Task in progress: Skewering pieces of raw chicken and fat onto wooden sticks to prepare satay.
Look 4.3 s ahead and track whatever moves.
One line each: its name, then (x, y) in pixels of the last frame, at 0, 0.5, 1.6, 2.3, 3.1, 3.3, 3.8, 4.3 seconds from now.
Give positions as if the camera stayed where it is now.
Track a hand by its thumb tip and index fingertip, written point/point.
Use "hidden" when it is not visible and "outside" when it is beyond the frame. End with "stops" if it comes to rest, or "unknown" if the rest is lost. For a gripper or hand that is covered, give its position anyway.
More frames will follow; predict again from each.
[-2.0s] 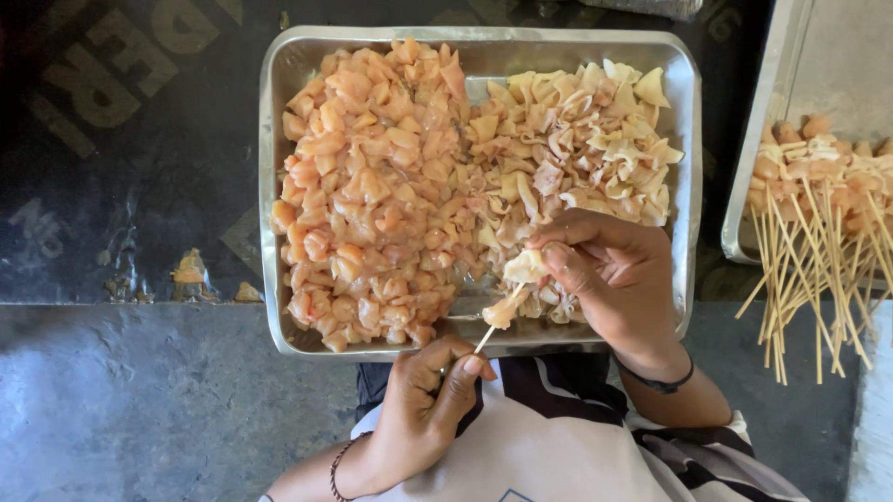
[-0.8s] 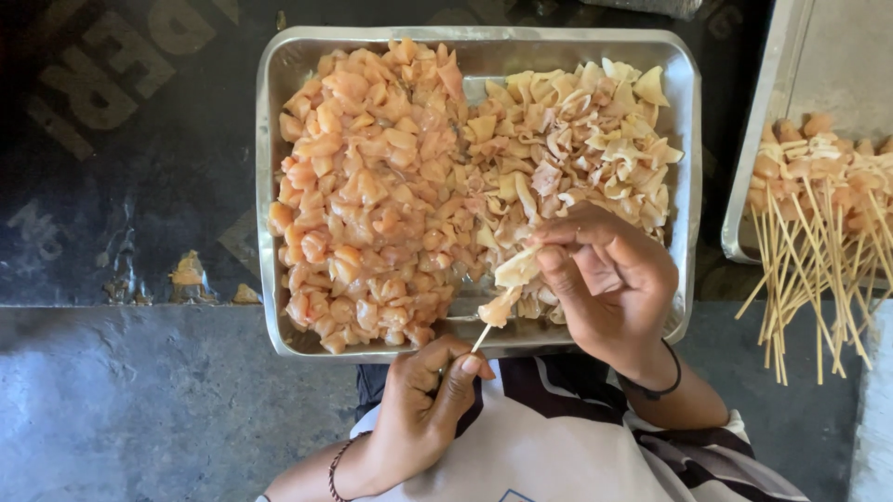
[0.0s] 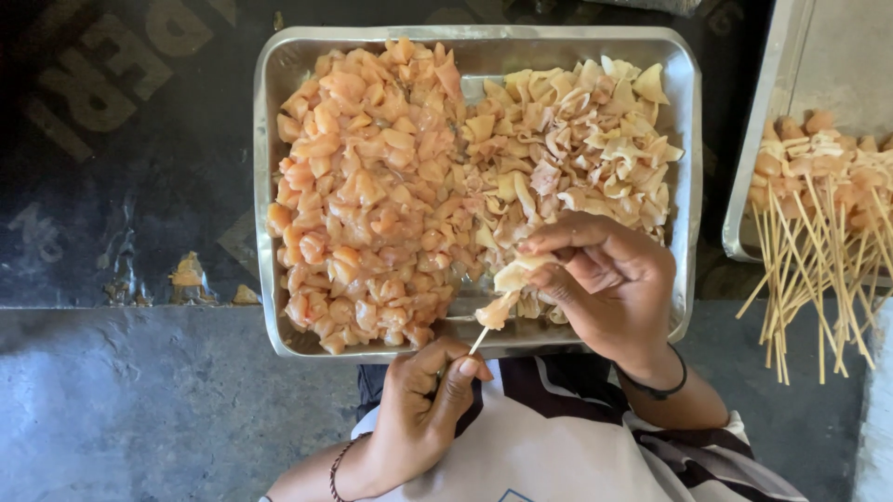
wooden skewer with chicken: (493, 319) (499, 324) (498, 319) (490, 312) (486, 302) (484, 301) (422, 280) (392, 284)
pale piece of chicken fat: (519, 272) (526, 278) (513, 286) (507, 287) (500, 275) (494, 273) (431, 246) (396, 250)
left hand: (470, 361)/(481, 379) (477, 367)/(484, 385) (478, 363)/(485, 381) (468, 352)/(479, 352) (467, 344)/(472, 353) (468, 341)/(472, 352) (417, 333)/(428, 338) (392, 336)/(403, 334)
right hand: (537, 276)/(534, 241) (561, 255)/(550, 244) (531, 274)/(531, 278) (532, 279)/(520, 262) (519, 277)/(502, 261) (508, 283)/(501, 268) (521, 230)/(513, 210) (448, 269)/(448, 258)

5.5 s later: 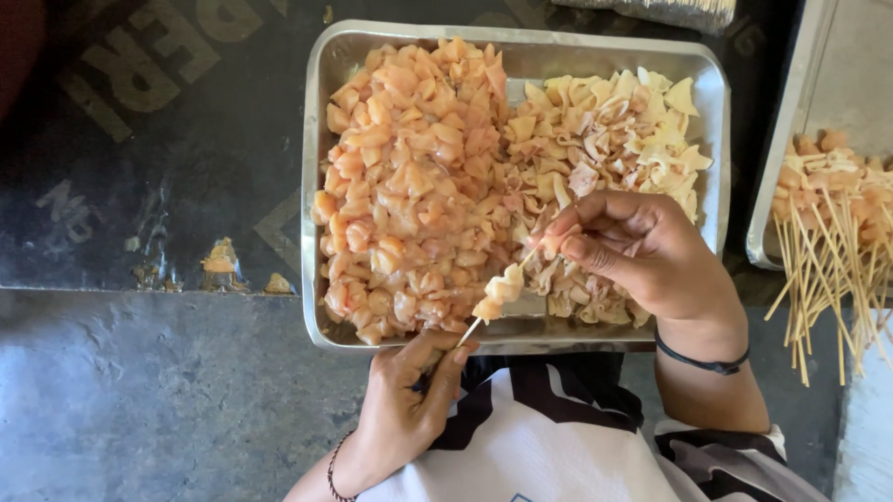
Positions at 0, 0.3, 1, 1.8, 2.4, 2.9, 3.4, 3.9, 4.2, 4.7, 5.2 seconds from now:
wooden skewer with chicken: (487, 310) (492, 315) (493, 322) (496, 323) (487, 320) (495, 321) (495, 325) (489, 324) (492, 323) (497, 329) (501, 322)
pale piece of chicken fat: (505, 284) (510, 291) (514, 298) (515, 300) (505, 295) (513, 296) (512, 302) (505, 299) (508, 300) (511, 307) (516, 301)
pink raw chicken piece: (553, 243) (552, 244) (546, 261) (539, 273) (532, 258) (537, 261) (533, 271) (526, 268) (526, 266) (528, 274) (536, 270)
left hand: (459, 351)/(469, 348) (460, 356)/(471, 354) (462, 361)/(473, 361) (465, 362)/(474, 359) (462, 359)/(472, 358) (470, 360)/(478, 362) (471, 368)/(483, 366) (466, 365)/(477, 370) (468, 366)/(480, 370) stops
right hand: (570, 252)/(559, 237) (566, 253)/(555, 236) (562, 266)/(547, 253) (546, 279)/(536, 271) (552, 273)/(539, 253) (551, 261)/(541, 250) (540, 276)/(527, 275) (537, 288)/(510, 259) (551, 264)/(530, 261) (538, 278)/(518, 287) (540, 298)/(512, 258)

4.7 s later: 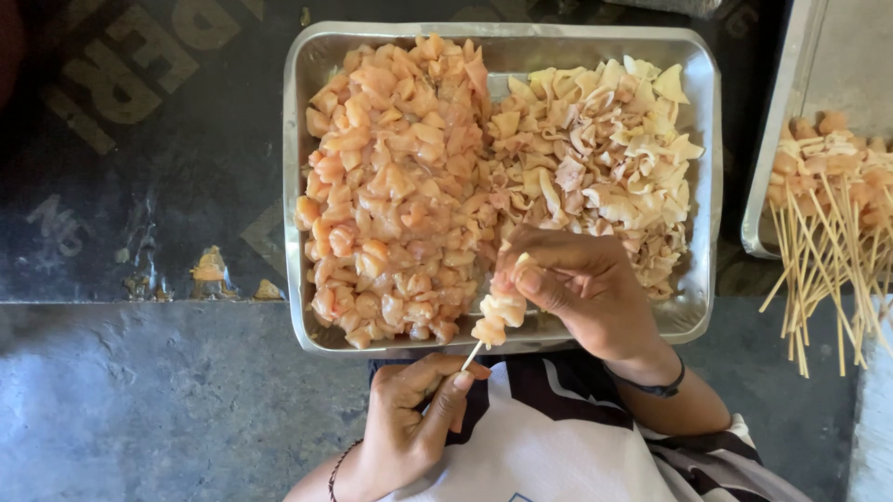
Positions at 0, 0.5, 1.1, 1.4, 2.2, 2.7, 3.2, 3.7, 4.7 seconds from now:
wooden skewer with chicken: (490, 329) (492, 323) (487, 306) (481, 299) (484, 293) (482, 294) (485, 299) (487, 295) (495, 300)
pale piece of chicken fat: (504, 307) (506, 301) (498, 281) (495, 268) (497, 262) (496, 264) (499, 272) (499, 268) (510, 273)
pink raw chicken piece: (515, 275) (523, 270) (518, 252) (510, 242) (512, 236) (507, 234) (510, 241) (510, 239) (520, 248)
left hand: (466, 375)/(481, 374) (466, 368)/(480, 374) (463, 355)/(475, 354) (458, 348)/(471, 343) (464, 343)/(474, 345) (467, 346)/(477, 346) (469, 349)/(481, 352) stops
right hand: (525, 280)/(506, 288) (527, 299)/(500, 259) (498, 277)/(483, 253) (496, 283)/(480, 259) (501, 279)/(486, 265) (493, 291)/(473, 278) (498, 297)/(478, 284) (501, 283)/(484, 273) (531, 239)/(518, 235)

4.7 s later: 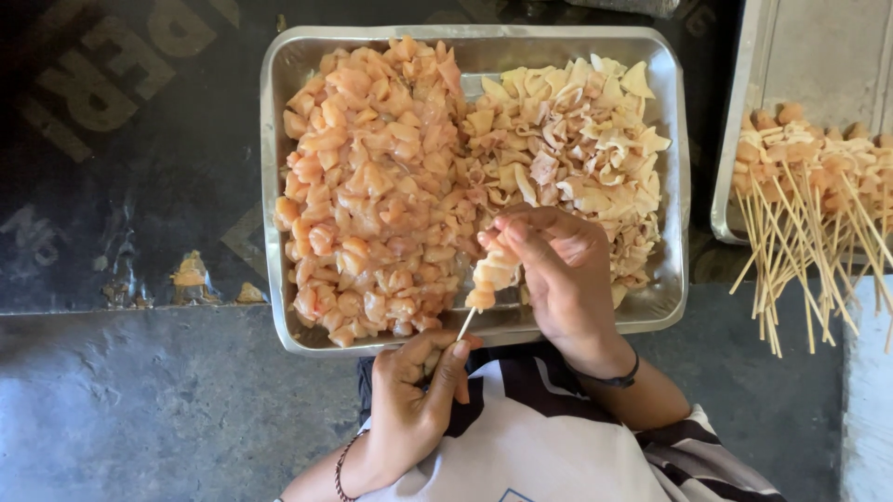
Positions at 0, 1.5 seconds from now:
wooden skewer with chicken: (481, 296) (454, 256)
pale piece of chicken fat: (495, 269) (457, 221)
pink raw chicken piece: (504, 244) (466, 183)
left hand: (461, 346)/(475, 347) (443, 331)/(472, 348)
right hand: (513, 235)/(502, 231) (451, 306)/(443, 306)

